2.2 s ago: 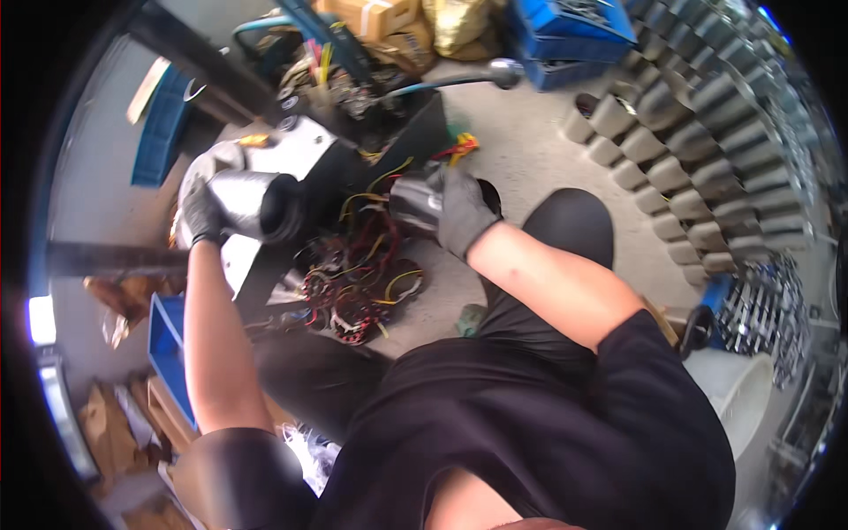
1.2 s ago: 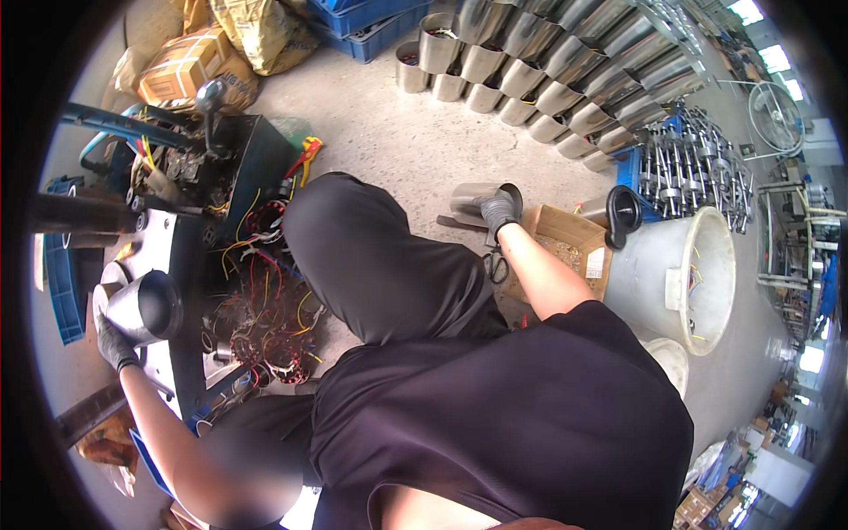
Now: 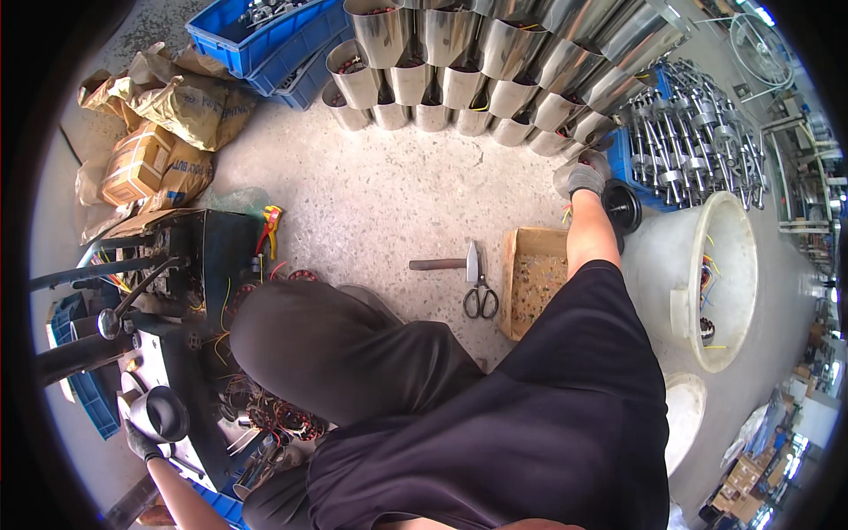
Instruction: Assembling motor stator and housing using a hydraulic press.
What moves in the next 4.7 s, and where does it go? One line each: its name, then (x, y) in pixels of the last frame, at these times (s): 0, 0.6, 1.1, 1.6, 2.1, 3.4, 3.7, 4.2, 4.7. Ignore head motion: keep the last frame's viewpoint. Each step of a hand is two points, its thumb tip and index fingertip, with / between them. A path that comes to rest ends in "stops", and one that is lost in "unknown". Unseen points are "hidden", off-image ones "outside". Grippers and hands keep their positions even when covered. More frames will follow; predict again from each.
dark steel cylindrical press fixture: (159, 415) (159, 417) (167, 400) (159, 396) (148, 403) (118, 441) (120, 433) stops
left hand: (122, 415)/(131, 413) (122, 434)/(131, 433) (133, 415)/(132, 406) (146, 433)/(149, 436) (147, 427)/(148, 405) (138, 453)/(139, 439) (148, 439)/(147, 428) (220, 415)/(227, 409) (256, 412)/(256, 409)
right hand: (580, 163)/(582, 159) (558, 167)/(565, 158) (294, 239)/(259, 252) (149, 399)/(153, 392) (150, 434)/(139, 419) (110, 436)/(99, 438) (352, 185)/(349, 172) (594, 207)/(616, 196) (596, 210)/(611, 196)

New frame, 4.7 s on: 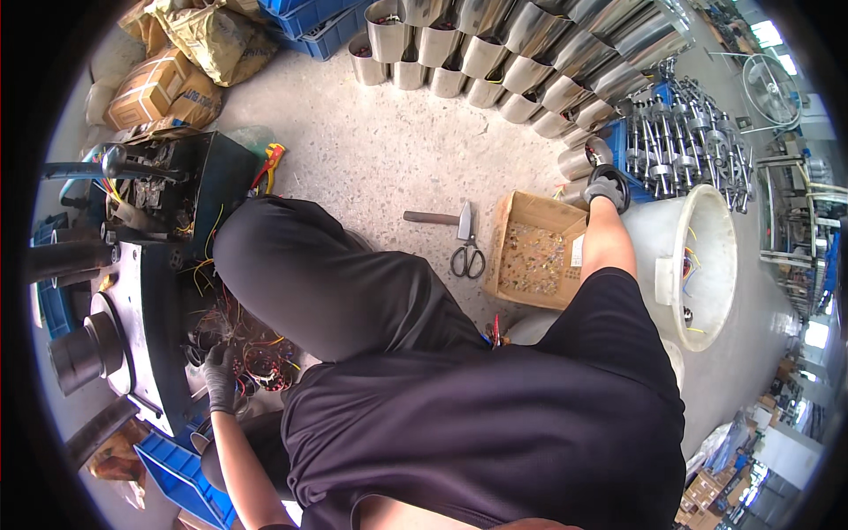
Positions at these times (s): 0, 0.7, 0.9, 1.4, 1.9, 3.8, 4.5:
wound stator ring with colored leads: hidden hidden hidden hidden hidden (320, 207) (195, 244)
left hand: (227, 348)/(228, 346) (243, 345)/(243, 342) (244, 346)/(244, 344) (247, 343)/(247, 340) (249, 345)/(248, 341) (216, 334)/(210, 329) (185, 324)/(181, 318)
right hand: (589, 192)/(604, 183) (582, 215)/(588, 202) (580, 213)/(589, 199) (584, 207)/(591, 196) (581, 198)/(592, 182) (320, 202)/(324, 181) (218, 211)/(218, 212)

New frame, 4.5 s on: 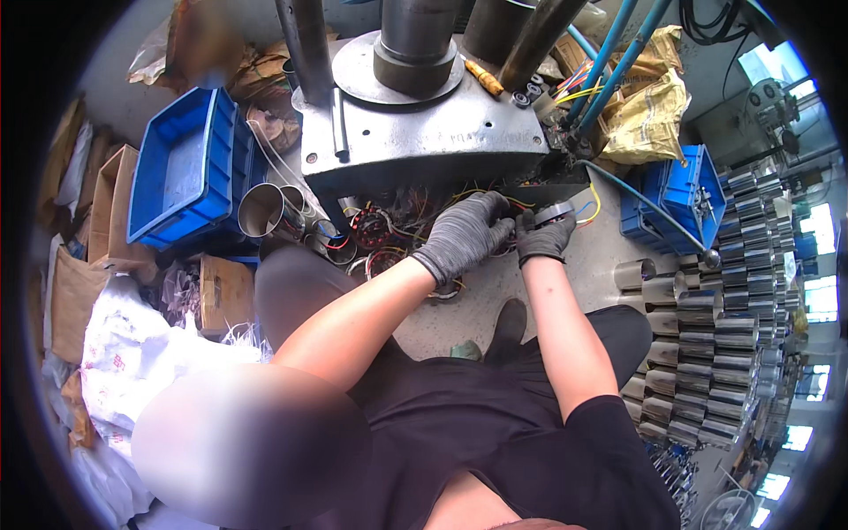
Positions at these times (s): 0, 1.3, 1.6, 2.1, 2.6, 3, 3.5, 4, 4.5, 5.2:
wound stator ring with colored leads: (551, 215) (507, 168) (499, 168) (508, 161) (516, 161) (525, 179) (522, 195) (515, 208) (491, 203) (482, 195)
left hand: (509, 227)/(499, 211) (471, 159)/(467, 161) (453, 158)/(470, 170) (468, 170)/(471, 160) (495, 190)/(469, 158) (527, 233)/(517, 180) (467, 154)/(478, 163) (497, 208)/(511, 187) (483, 193)/(490, 184) (473, 192)/(477, 169)
right hand: (564, 224)/(553, 217) (559, 163)/(515, 157) (550, 172)/(506, 160) (562, 179)/(530, 154) (557, 179)/(554, 146) (563, 178)/(521, 162) (578, 169)/(525, 157) (550, 171)/(512, 174) (525, 195)/(498, 188) (488, 213)/(489, 195)

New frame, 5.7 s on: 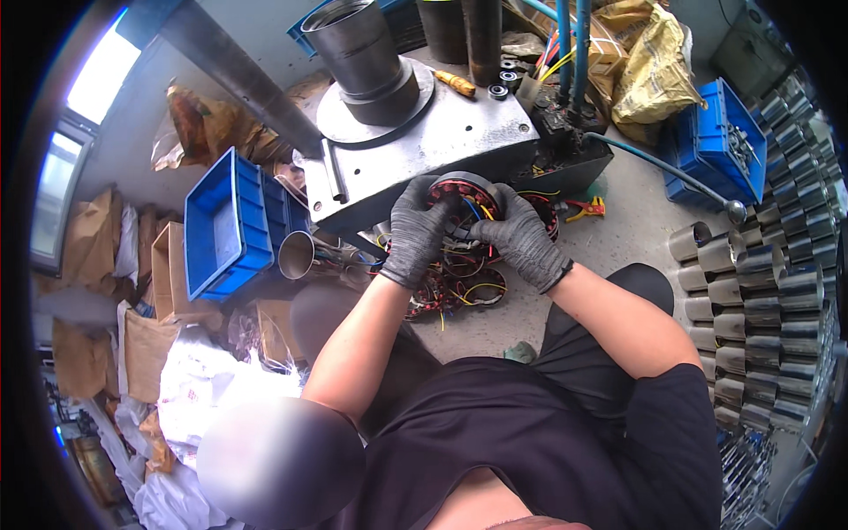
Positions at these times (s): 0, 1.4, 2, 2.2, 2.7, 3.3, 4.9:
wound stator ring with colored leads: (462, 208) (383, 3) (333, 0) (330, 3) (329, 4) (328, 6) outside
left hand: (456, 197)/(449, 182) (383, 55)/(357, 22) (347, 15)/(321, 10) (341, 19)/(321, 12) (341, 22)/(321, 14) (337, 21)/(314, 14) (323, 272)/(298, 263)
right hand: (469, 227)/(472, 203) (515, 131)/(471, 162) (472, 204)/(461, 192) (465, 218)/(458, 199) (466, 248)/(459, 222) (467, 253)/(461, 227) (528, 220)/(519, 191)

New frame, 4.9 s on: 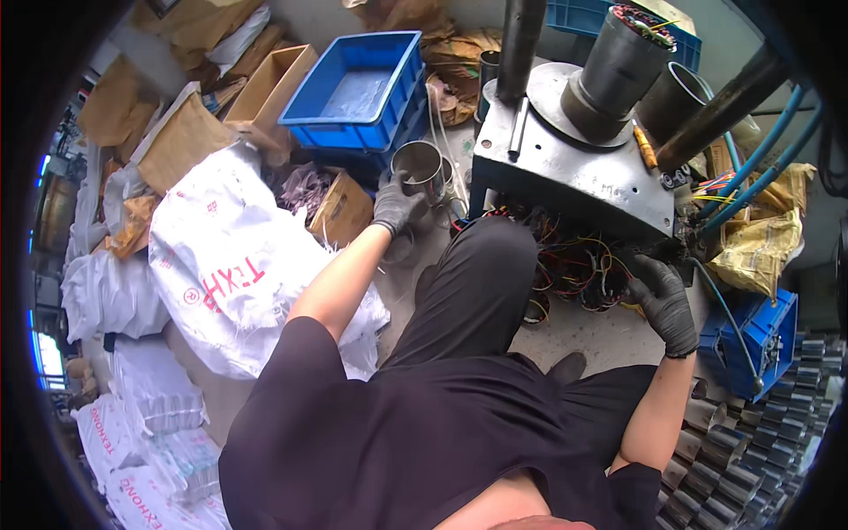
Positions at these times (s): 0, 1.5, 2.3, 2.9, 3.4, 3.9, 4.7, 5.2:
shiny steel motor housing sleeve: (417, 172) outside (690, 16) (670, 9) (666, 9) (653, 2) stops
press control lever with ball knob: (729, 318) (740, 263) (741, 277) (745, 288) (742, 291) (727, 293) (700, 322) (701, 322)
left hand: (420, 195)/(402, 171) outside outside outside outside (610, 66)/(576, 30) (599, 131)/(579, 88) (598, 130)/(579, 88)
right hand: (634, 289)/(640, 264) (791, 253)/(814, 261) (797, 271)/(802, 270) (796, 279)/(794, 277) (790, 285)/(788, 281) (752, 328)/(754, 314) (681, 391)/(688, 395) (689, 387)/(694, 393)

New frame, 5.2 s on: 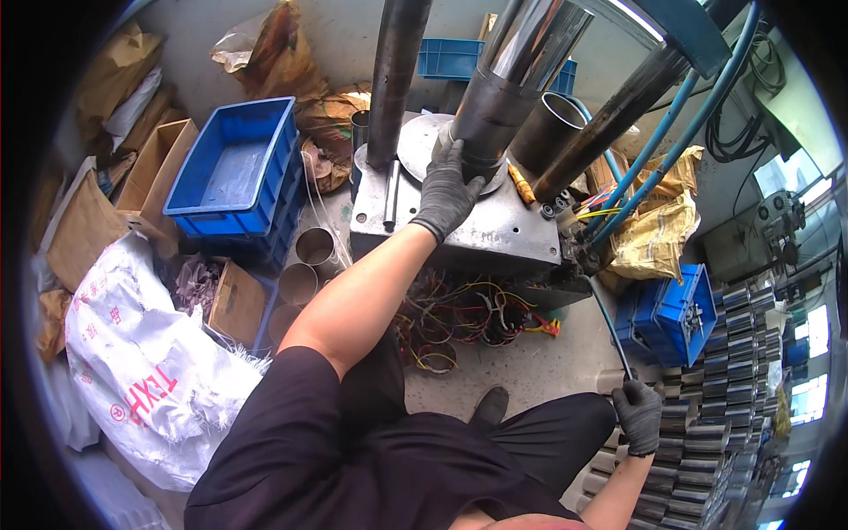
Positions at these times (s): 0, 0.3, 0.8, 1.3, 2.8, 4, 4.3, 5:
right hand: (618, 392)/(624, 395) (620, 393)/(625, 395) (624, 389)/(627, 397) (623, 389)/(627, 395) (627, 393)/(623, 384) (623, 388)/(626, 389) (625, 385)/(628, 387) (628, 386)/(628, 374)

